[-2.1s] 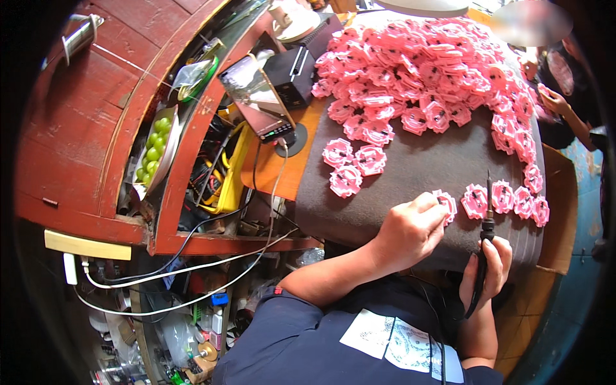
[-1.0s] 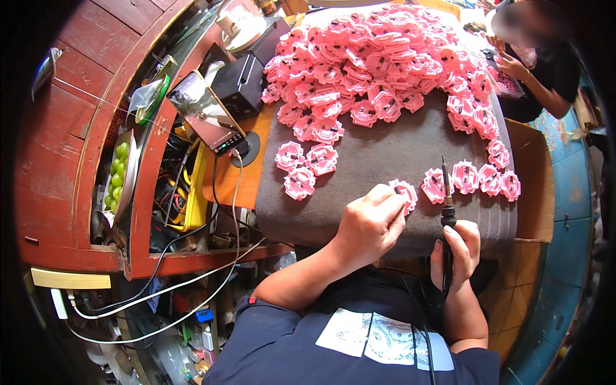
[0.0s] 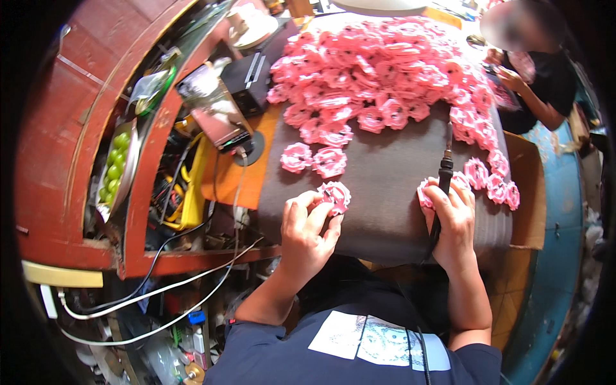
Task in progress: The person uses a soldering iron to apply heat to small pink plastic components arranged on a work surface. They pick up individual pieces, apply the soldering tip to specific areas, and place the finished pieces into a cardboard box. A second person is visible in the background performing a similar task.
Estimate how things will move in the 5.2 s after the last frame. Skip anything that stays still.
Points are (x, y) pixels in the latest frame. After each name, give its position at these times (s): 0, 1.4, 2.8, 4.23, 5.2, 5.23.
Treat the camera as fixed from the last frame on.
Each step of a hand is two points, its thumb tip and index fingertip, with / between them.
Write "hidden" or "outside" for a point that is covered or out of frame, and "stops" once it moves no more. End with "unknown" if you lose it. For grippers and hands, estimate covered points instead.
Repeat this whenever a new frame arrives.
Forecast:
soldering iron: (446, 171) (483, 161) (530, 186) (458, 182) (475, 206) (482, 212)
pink plastic component: (334, 197) (398, 202) (409, 200) (425, 199) stops
thin solder wire: (104, 87) (245, 49) (182, 30) (123, 85) (131, 91) (131, 89)
left hand: (337, 217)/(333, 205) (389, 223)/(398, 201) (398, 219)/(411, 206) (419, 217)/(426, 208) stops
right hand: (430, 207)/(428, 187) (459, 205)/(480, 174) (504, 202)/(514, 185) (429, 221)/(437, 198) (437, 242)/(451, 221) (443, 249)/(458, 225)

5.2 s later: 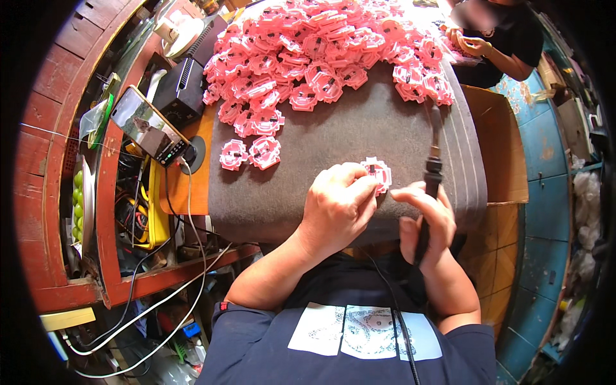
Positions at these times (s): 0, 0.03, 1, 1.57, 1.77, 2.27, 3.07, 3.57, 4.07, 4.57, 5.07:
soldering iron: (433, 171) (442, 178) (406, 230) (405, 231) (408, 230) (427, 200) (405, 143) (399, 147) (399, 150) (463, 143) (385, 165)
pink plastic component: (376, 176) (377, 177) (376, 174) (376, 174) (376, 174) (376, 175) (379, 175) (376, 173) (377, 174) (420, 159) (418, 159)
pink plastic component: (265, 151) (265, 151) (265, 151) (265, 151) (265, 151) (265, 151) (265, 151) (265, 151) (265, 151) (284, 163) (348, 187)
thin solder wire: (67, 137) (67, 135) (58, 132) (59, 131) (59, 131) (48, 134) stops
right hand: (395, 218)/(405, 193) (403, 225)/(415, 197) (407, 259)/(407, 244) (405, 259)/(405, 245) (408, 258)/(408, 243) (417, 230)/(424, 215) (387, 200)/(388, 167) (383, 194)/(383, 172) (384, 194)/(384, 172) (418, 184)/(432, 158) (372, 209)/(360, 193)

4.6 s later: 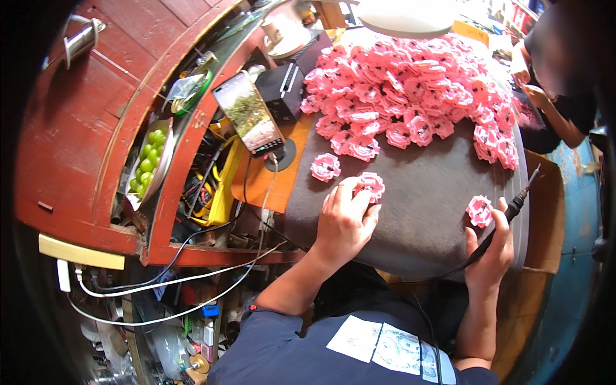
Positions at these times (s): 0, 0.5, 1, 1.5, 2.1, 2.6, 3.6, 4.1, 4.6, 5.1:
soldering iron: (516, 204) (452, 210) (448, 213) (459, 211) (466, 206) (465, 224) (467, 246) (447, 271) stops
pink plastic component: (370, 187) (420, 221) (424, 222) (428, 223) (431, 214) stops
thin solder wire: (140, 81) (137, 85) (136, 86) (136, 86) (136, 83) (136, 83) (153, 84) stops
left hand: (375, 209)/(371, 195) (418, 239)/(419, 231) (419, 242)/(422, 230) (417, 239)/(428, 226) (429, 238)/(437, 223) (430, 236)/(439, 224) (421, 232)/(425, 226) stops
right hand: (472, 232)/(489, 212) (430, 246)/(428, 229) (430, 250)/(426, 229) (438, 240)/(436, 229) (441, 237)/(442, 223) (436, 246)/(441, 237) (445, 293)/(466, 258) (443, 296)/(449, 282) stops

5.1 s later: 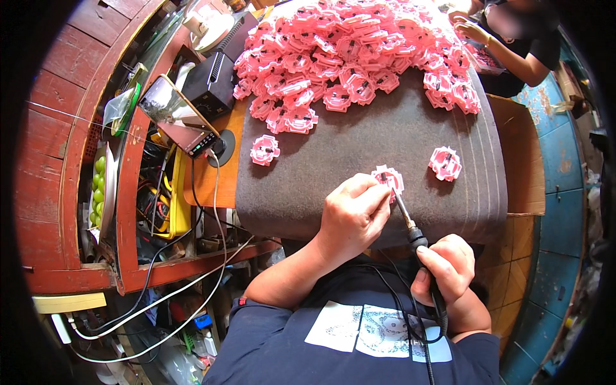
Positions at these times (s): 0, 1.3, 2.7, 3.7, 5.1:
soldering iron: (417, 238) (444, 197) (436, 137) (429, 155) (437, 170)
pink plastic component: (445, 164) (445, 164) (461, 157) hidden hidden
pink plastic component: (388, 181) (392, 181) (425, 170) hidden hidden
pink plastic component: (265, 150) (265, 150) (302, 172) (397, 186) (395, 185)
left hand: (386, 199)/(388, 192) (393, 200)/(393, 189) (317, 185)/(307, 170) (399, 209)/(399, 189) (398, 198)/(400, 186)
right hand: (420, 264)/(421, 250) (424, 234)/(426, 227) (433, 175)/(426, 150) (413, 195)/(412, 173) (410, 203)/(414, 189)

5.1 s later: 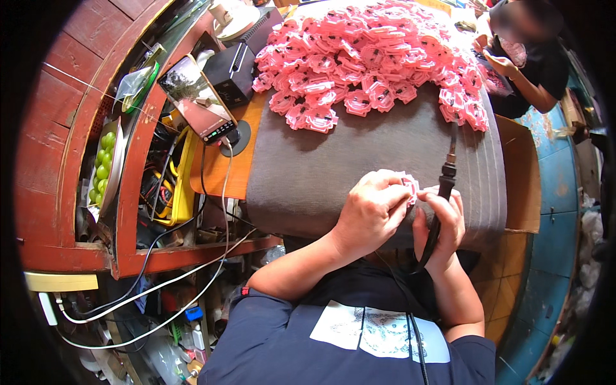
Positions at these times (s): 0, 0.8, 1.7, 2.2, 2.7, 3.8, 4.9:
soldering iron: (447, 179) (430, 175) (433, 237) (432, 239) (441, 234) (436, 314) (493, 233)
thin solder wire: (94, 88) (99, 88) (99, 84) (102, 86) (103, 85) (120, 79) (96, 77)
left hand: (407, 203)/(410, 191) (402, 204)/(405, 194) (399, 203)/(402, 196) (399, 204)/(403, 197) (398, 204)/(403, 196) (389, 205)/(395, 195) (393, 203)/(398, 195)
right hand: (418, 209)/(425, 194) (411, 210)/(414, 191) (431, 271)/(432, 251) (432, 273)/(432, 254) (440, 270)/(441, 248) (441, 343)/outside (476, 267)/(490, 247)

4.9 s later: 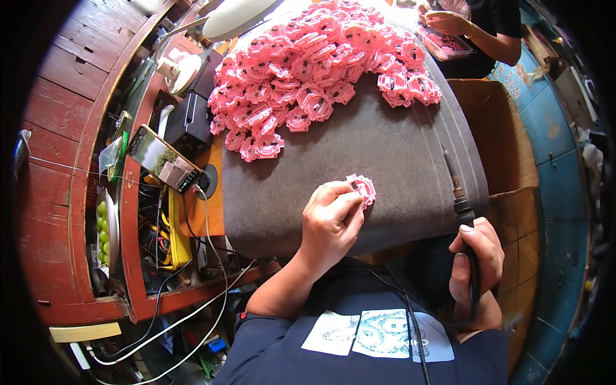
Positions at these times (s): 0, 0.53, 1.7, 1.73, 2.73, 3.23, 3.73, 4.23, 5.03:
soldering iron: (464, 212) (495, 216) (486, 217) (484, 216) (479, 225) (473, 225) (480, 183) (455, 143) (398, 157)
pink plastic component: (361, 191) (421, 170) hidden hidden hidden hidden hidden hidden hidden
bunch of pink plastic components: (407, 82) (407, 82) (398, 116) (393, 115) (398, 110) (397, 131) (395, 151) (390, 129) (390, 129)
pink plastic component: hidden hidden hidden hidden hidden hidden hidden (323, 145) (291, 154)
pink plastic component: hidden hidden hidden hidden hidden hidden hidden (363, 159) (340, 159)
pink plastic component: hidden hidden hidden hidden hidden hidden hidden (392, 182) (368, 186)
left hand: (358, 206)/(360, 197) (424, 183)/(422, 176) (441, 83)/(423, 61) (437, 73)/(419, 54) (439, 75)/(418, 54) (439, 116)/(424, 81) (428, 154)/(442, 110) (346, 188)/(352, 165) (330, 186)/(338, 170)
right hand: (454, 253)/(462, 229) (482, 253)/(494, 231) (475, 246)/(485, 228) (473, 246)/(483, 229) (467, 254)/(476, 238) (463, 254)/(472, 239) (467, 210)/(478, 193) (416, 183)/(432, 160) (372, 206)/(376, 181)

